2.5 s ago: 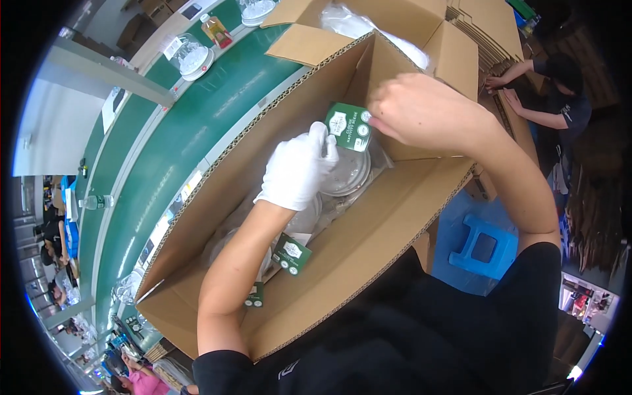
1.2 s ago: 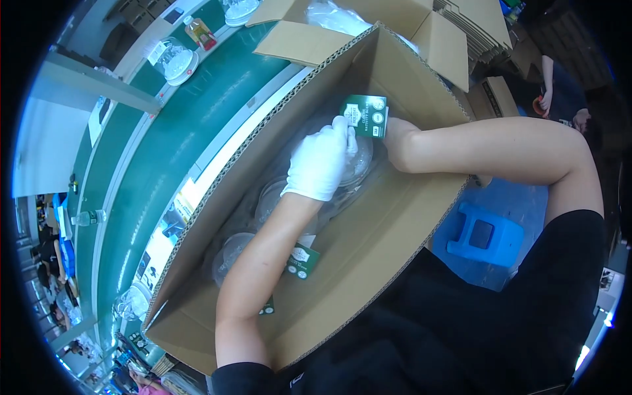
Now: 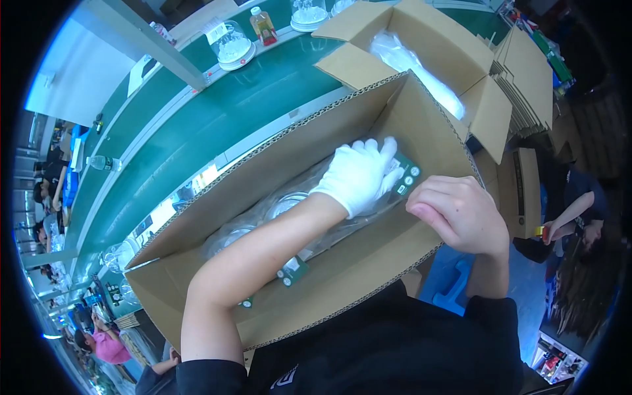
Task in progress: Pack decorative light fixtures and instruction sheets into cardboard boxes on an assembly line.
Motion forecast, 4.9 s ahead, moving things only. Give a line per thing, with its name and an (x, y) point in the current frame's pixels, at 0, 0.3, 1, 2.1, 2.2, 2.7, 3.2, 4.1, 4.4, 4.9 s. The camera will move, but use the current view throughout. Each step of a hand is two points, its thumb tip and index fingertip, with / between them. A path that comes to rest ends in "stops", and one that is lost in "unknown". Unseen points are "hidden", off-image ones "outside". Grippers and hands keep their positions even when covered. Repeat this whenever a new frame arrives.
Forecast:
clear dome light with green tag: (363, 183) (355, 180) (358, 188) (337, 205) (337, 205) (332, 217) hidden hidden hidden hidden
long printed cardboard box: (306, 212) (306, 214) (331, 208) (256, 253) (254, 257) (215, 301) (253, 264) (518, 232) (527, 292) (479, 310)
left hand: (395, 170)/(384, 152) (393, 195)/(390, 185) (363, 157)/(365, 158) (222, 282)/(206, 248) (199, 281)/(189, 249) (216, 369)/(205, 379) (256, 350)/(254, 351) (252, 276)/(251, 265) (263, 255)/(263, 245) (262, 249)/(263, 242)
right hand: (413, 209)/(420, 207) (419, 202)/(418, 201) (433, 188)/(434, 186) (451, 165)/(432, 162) (449, 186)/(434, 167) (338, 308)/(335, 274) (353, 248)/(370, 227) unknown

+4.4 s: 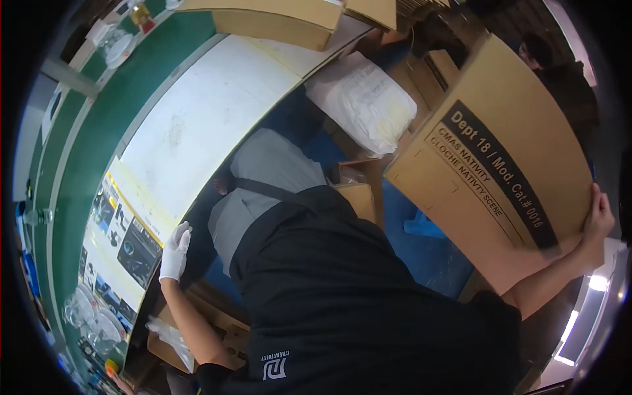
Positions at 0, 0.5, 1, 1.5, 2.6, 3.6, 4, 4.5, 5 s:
long printed cardboard box: (499, 163) (456, 210) (432, 195) (428, 200) (416, 194) (409, 188) stops
open flapped carton of plastic bags: (286, 15) (286, 15) (286, 15) (286, 15) (286, 15) (286, 15) (286, 15) (286, 15) (281, 2)
left hand: (188, 233)/(186, 223) (184, 226)/(186, 221) (174, 233)/(174, 230) (170, 242)/(171, 241) (185, 284)/(188, 283) (177, 256)/(179, 253) (149, 240)/(140, 232) (180, 226)/(160, 216) (177, 218)/(160, 206)
right hand: (596, 186)/(594, 197) (499, 206)/(502, 209) (458, 202)/(461, 201) (451, 196)/(454, 198) (412, 204)/(414, 205) (370, 209)/(368, 209) (385, 177)/(385, 172) outside (313, 22)/(313, 12)

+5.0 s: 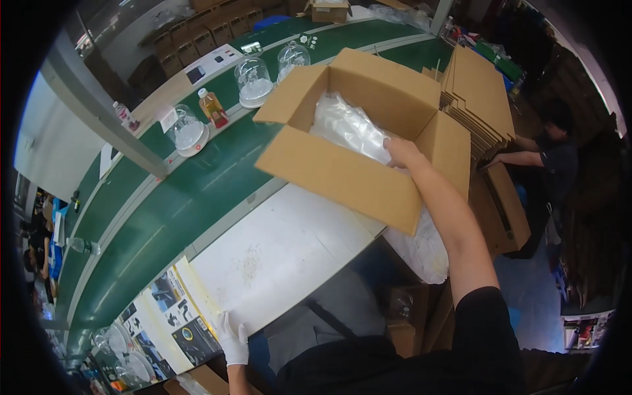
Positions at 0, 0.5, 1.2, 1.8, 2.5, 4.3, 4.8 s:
open flapped carton of plastic bags: (360, 136) (372, 131) stops
clear plastic bag: hidden hidden (360, 133) (356, 123) (382, 84) hidden hidden
left hand: (241, 327)/(226, 313) (218, 260)/(212, 244) (350, 153)/(346, 146) (377, 125)/(376, 136) (314, 33)/(313, 46) unknown
right hand: (389, 163)/(391, 149) (384, 140)/(389, 129) (373, 156)/(369, 154) (379, 132)/(390, 132) (388, 132)/(393, 126) (408, 116)/(428, 105) (536, 129)/(562, 133)

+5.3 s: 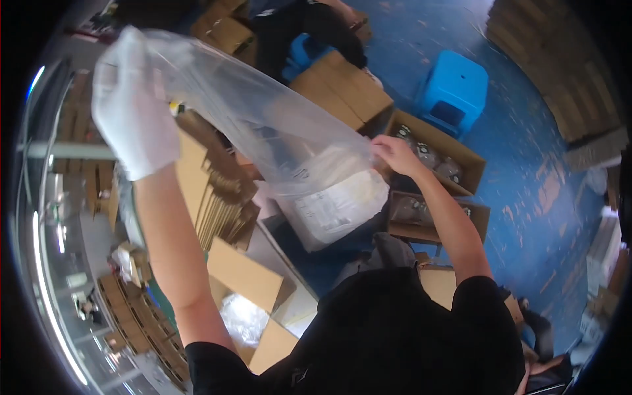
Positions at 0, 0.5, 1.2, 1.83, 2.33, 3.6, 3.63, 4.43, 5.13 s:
clear plastic bag: (267, 118) (426, 129) (432, 147) (428, 155) (422, 153) (425, 147) (425, 146) (416, 135) hidden
left hand: (131, 42)/(140, 44) (375, 93)/(373, 96) (413, 135)/(413, 129) (400, 146)/(398, 136) (388, 135)/(390, 134) (391, 156)/(391, 154) (389, 154)/(389, 153) (412, 240)/(405, 242) (280, 354)/(278, 348)
right hand: (373, 149)/(371, 147) (479, 164)/(484, 168) (461, 172)/(468, 167) (448, 184)/(459, 168) (457, 183)/(460, 168) (425, 162)/(428, 166) (427, 163)/(429, 165) (420, 259)/(422, 260) (305, 182)/(296, 174)

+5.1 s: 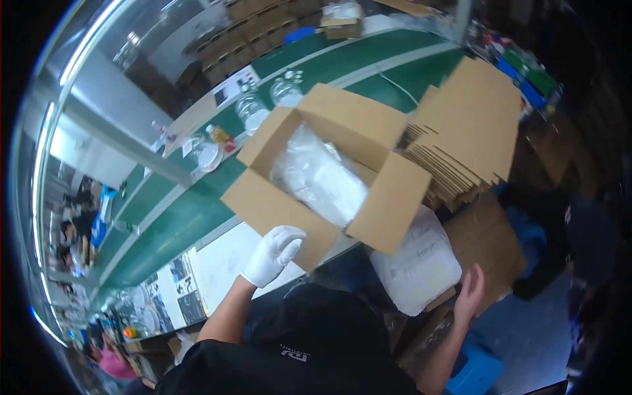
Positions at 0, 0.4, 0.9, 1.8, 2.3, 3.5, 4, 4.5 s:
left hand: (303, 248)/(307, 242) (267, 266)/(274, 262) (245, 319)/(248, 319) outside (257, 339)/(261, 339) unknown
right hand: (466, 277)/(473, 267) (314, 185)/(309, 160) (353, 163)/(350, 153) (351, 154)/(355, 138) (329, 176)/(333, 166) (278, 180)/(284, 164) (285, 171)/(290, 155) (267, 183)/(262, 166)

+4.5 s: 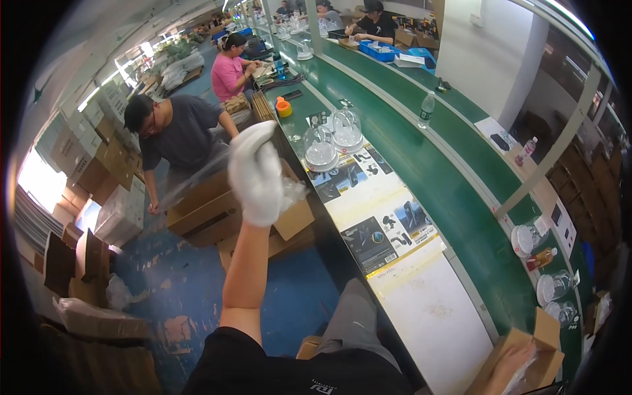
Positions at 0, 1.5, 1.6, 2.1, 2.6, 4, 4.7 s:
clear dome light with green tag: (320, 149) (370, 197) (391, 227) (408, 272) (401, 269) (410, 272) (407, 272)
left hand: (264, 148)/(265, 134) (378, 176)/(374, 173) (398, 205)/(394, 203) (434, 248)/(431, 234) (406, 275)/(401, 242) (431, 263)/(437, 247) (428, 255)/(425, 249)
right hand: (515, 344)/(528, 337) (385, 269)/(410, 254) (390, 277)/(423, 258) (394, 293)/(430, 278) stops

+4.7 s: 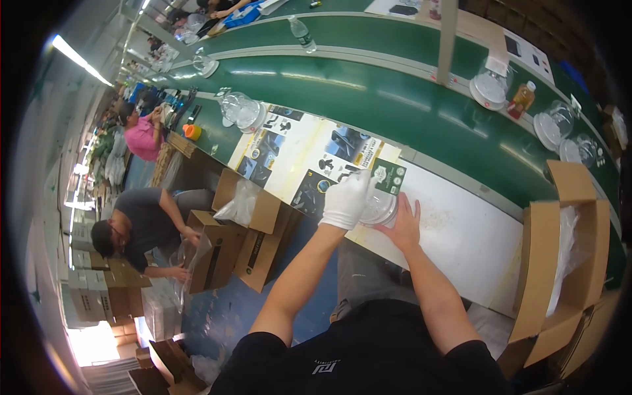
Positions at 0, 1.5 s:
clear dome light with green tag: (375, 202) (317, 147)
left hand: (372, 180)/(366, 175) (228, 99)/(220, 96)
right hand: (375, 227)/(401, 193) (388, 223)/(405, 196)

